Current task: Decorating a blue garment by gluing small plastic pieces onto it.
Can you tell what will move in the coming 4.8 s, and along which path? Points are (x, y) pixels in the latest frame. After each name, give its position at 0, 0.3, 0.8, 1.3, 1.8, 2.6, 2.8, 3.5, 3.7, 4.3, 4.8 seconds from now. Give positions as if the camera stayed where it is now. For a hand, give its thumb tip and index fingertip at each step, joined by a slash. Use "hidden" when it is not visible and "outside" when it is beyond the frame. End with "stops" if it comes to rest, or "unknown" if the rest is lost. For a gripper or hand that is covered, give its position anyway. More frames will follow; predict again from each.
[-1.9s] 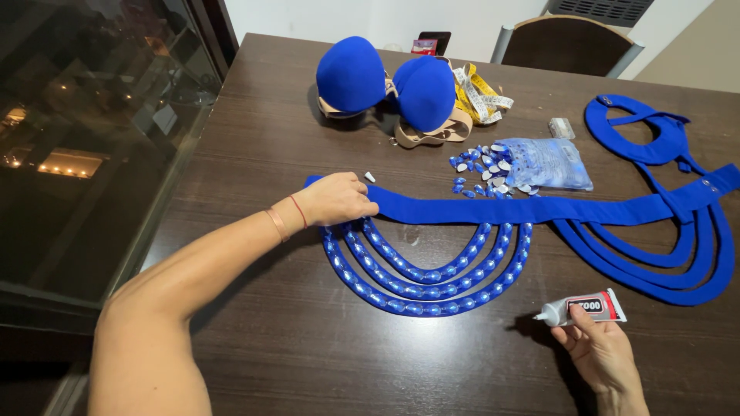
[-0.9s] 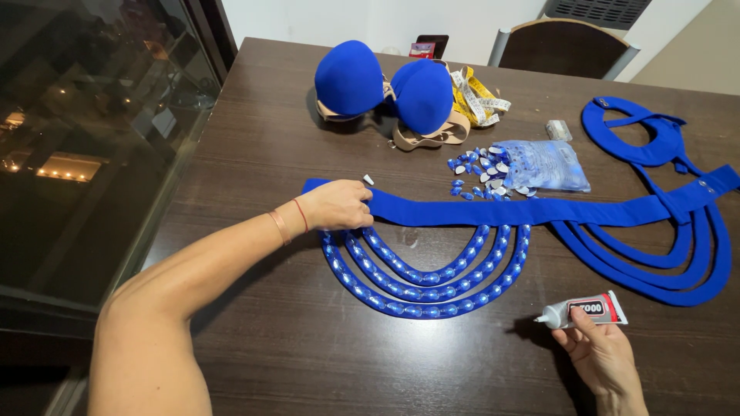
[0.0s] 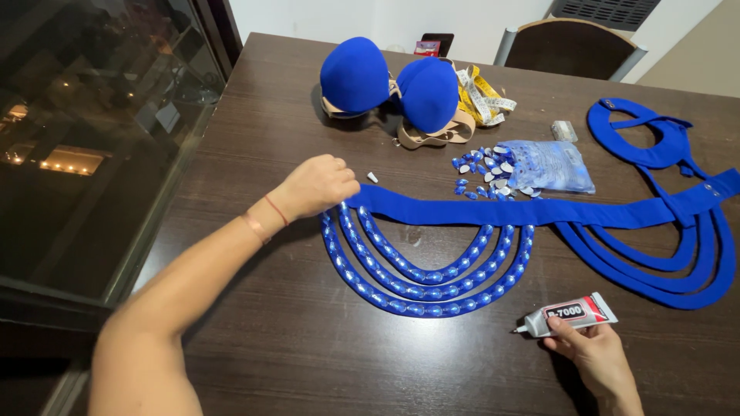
left hand: (349, 184)/(342, 193) (338, 207)/(310, 209) (346, 260)/(335, 196) (359, 270)/(351, 217) (360, 269)/(352, 215) (361, 265)/(355, 212) (360, 266)/(356, 209) (361, 270)/(360, 209) (363, 272)/(351, 223) (364, 270)/(353, 222) (363, 281)/(359, 232)
right hand: (552, 319)/(550, 315) (554, 322)/(607, 306) (395, 221)/(390, 214) (374, 211)/(371, 205) (377, 216)/(369, 212) (378, 220)/(363, 212) (376, 220)/(363, 211) (368, 229)/(371, 222) (367, 232)/(373, 225) (369, 230)/(372, 225) (391, 236)/(389, 234)

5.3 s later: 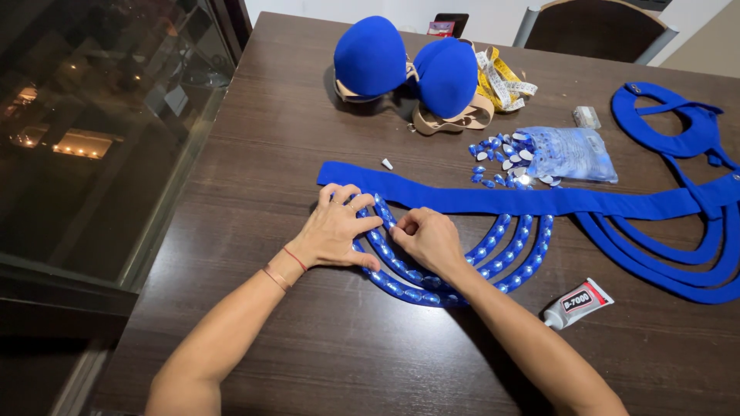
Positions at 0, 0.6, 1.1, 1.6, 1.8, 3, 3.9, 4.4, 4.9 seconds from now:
left hand: (381, 273)/(378, 224) (381, 274)/(370, 226) (390, 297)/(390, 241) (396, 303)/(394, 245) (398, 310)/(397, 250) (413, 326)/(419, 261) (427, 258)/(421, 246) (441, 268)/(428, 265) (438, 256)/(431, 254)
right hand: (393, 233)/(401, 232) (438, 211)/(439, 215) (406, 248)/(412, 240) (436, 257)/(437, 248) (422, 261)/(424, 251) (487, 270)/(482, 261) (505, 275)/(502, 265) (477, 282)/(453, 266) (514, 258)/(496, 238)

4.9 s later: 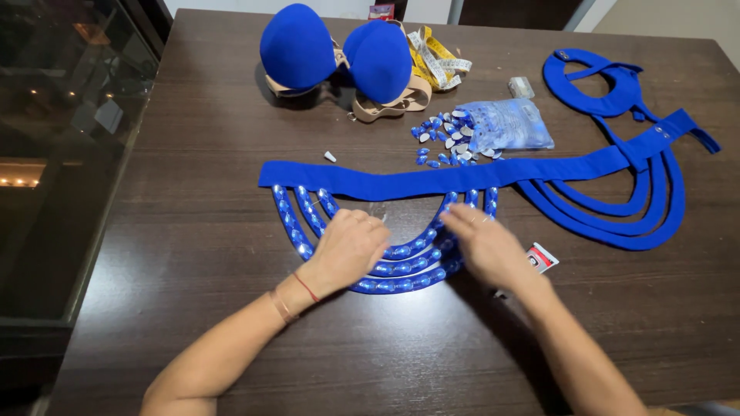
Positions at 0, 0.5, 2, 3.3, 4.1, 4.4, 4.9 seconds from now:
left hand: (388, 243)/(382, 242) (315, 225)/(316, 193) (348, 251)/(344, 223) (395, 298)/(388, 257) (381, 282)/(371, 244) (372, 268)/(361, 235) (359, 243)/(344, 212)
right hand: (462, 234)/(443, 217) (473, 220)/(447, 199) (457, 243)/(434, 224) (402, 275)/(397, 253) (424, 256)/(420, 236) (434, 241)/(430, 224) (444, 222)/(441, 206)

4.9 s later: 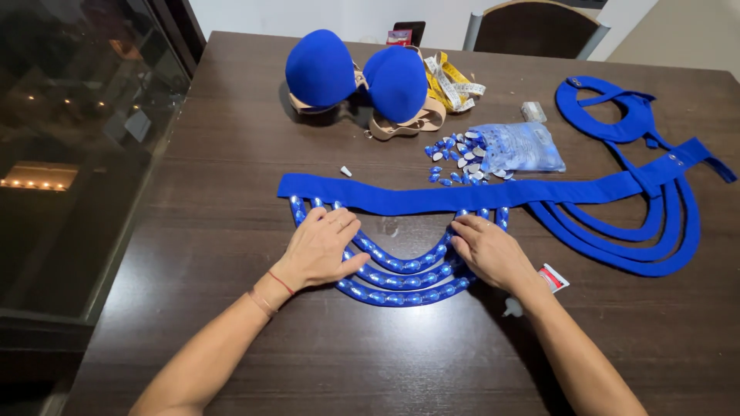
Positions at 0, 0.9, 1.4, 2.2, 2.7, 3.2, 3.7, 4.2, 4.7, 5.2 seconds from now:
left hand: (371, 256)/(358, 225) (351, 236)/(343, 201) (339, 258)/(330, 210) (361, 318)/(362, 258) (386, 340)/(393, 281) (405, 353)/(401, 284) (366, 320)/(367, 263) (339, 219)/(329, 220) (342, 243)/(330, 230) (364, 250)/(354, 255)
right hand: (456, 240)/(453, 225) (486, 225)/(478, 209) (473, 254)/(477, 220) (444, 315)/(446, 267) (420, 335)/(417, 280) (402, 354)/(406, 286) (426, 340)/(431, 272) stops

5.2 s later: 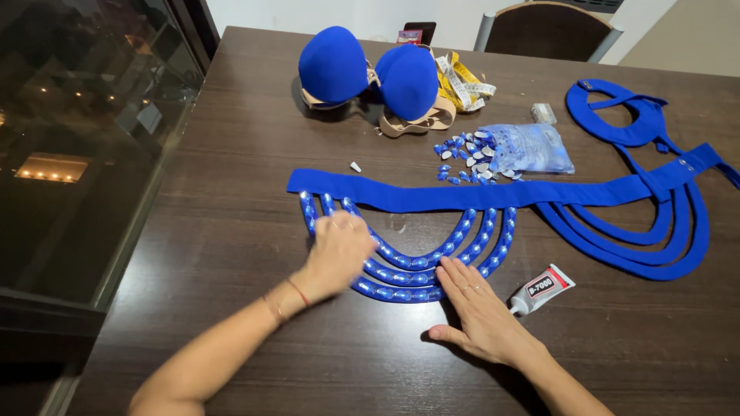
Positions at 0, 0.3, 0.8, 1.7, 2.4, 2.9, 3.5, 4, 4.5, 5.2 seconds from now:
left hand: (372, 243)/(362, 248) (413, 347)/(412, 274) (372, 317)/(370, 258) (353, 239)/(358, 194) (368, 274)/(378, 220) (390, 308)/(403, 245) (401, 295)/(407, 232) (369, 230)/(352, 190) (316, 176)/(299, 166) (314, 183)/(305, 177)
right hand: (429, 334)/(438, 269) (418, 357)/(423, 277) (449, 339)/(458, 263) (468, 264)/(469, 205) (459, 284)/(449, 217) (445, 311)/(431, 238) (434, 320)/(419, 246) (446, 308)/(437, 232) (476, 252)/(479, 215) (535, 314)/(514, 272)

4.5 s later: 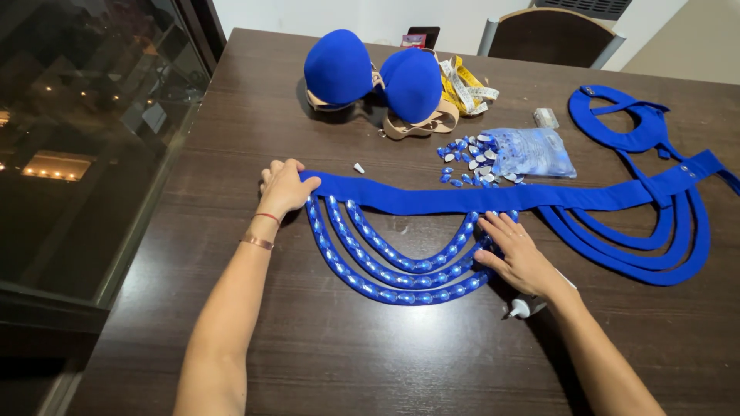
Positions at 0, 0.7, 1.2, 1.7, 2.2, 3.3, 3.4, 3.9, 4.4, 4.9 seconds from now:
B-7000 glue tube: (532, 305) (545, 295) (558, 299) (573, 258) (545, 275) (525, 288) (517, 294) (453, 311) (450, 340) (430, 314)
blue fabric belt with looped straps: (510, 199) (509, 198) (486, 201) (466, 200) (439, 206) (426, 206) (416, 210) (369, 214) (354, 231) (340, 218)
left hand: (318, 180)/(301, 170) (315, 186)/(306, 181) (284, 196)/(280, 188) (259, 174)/(245, 156) (222, 165)/(210, 152) (376, 243)/(373, 215) (363, 246)/(361, 218) (334, 248)/(325, 218) (348, 283)/(345, 245) (323, 263)/(323, 229)
right hand: (476, 257)/(479, 221) (535, 319)/(514, 277) (534, 312)/(542, 299) (548, 243)/(549, 237) (528, 262)/(525, 244) (501, 273)/(497, 252) (492, 278)/(487, 256) (432, 295)/(431, 272) (430, 327)/(424, 303) (417, 298)/(414, 279)

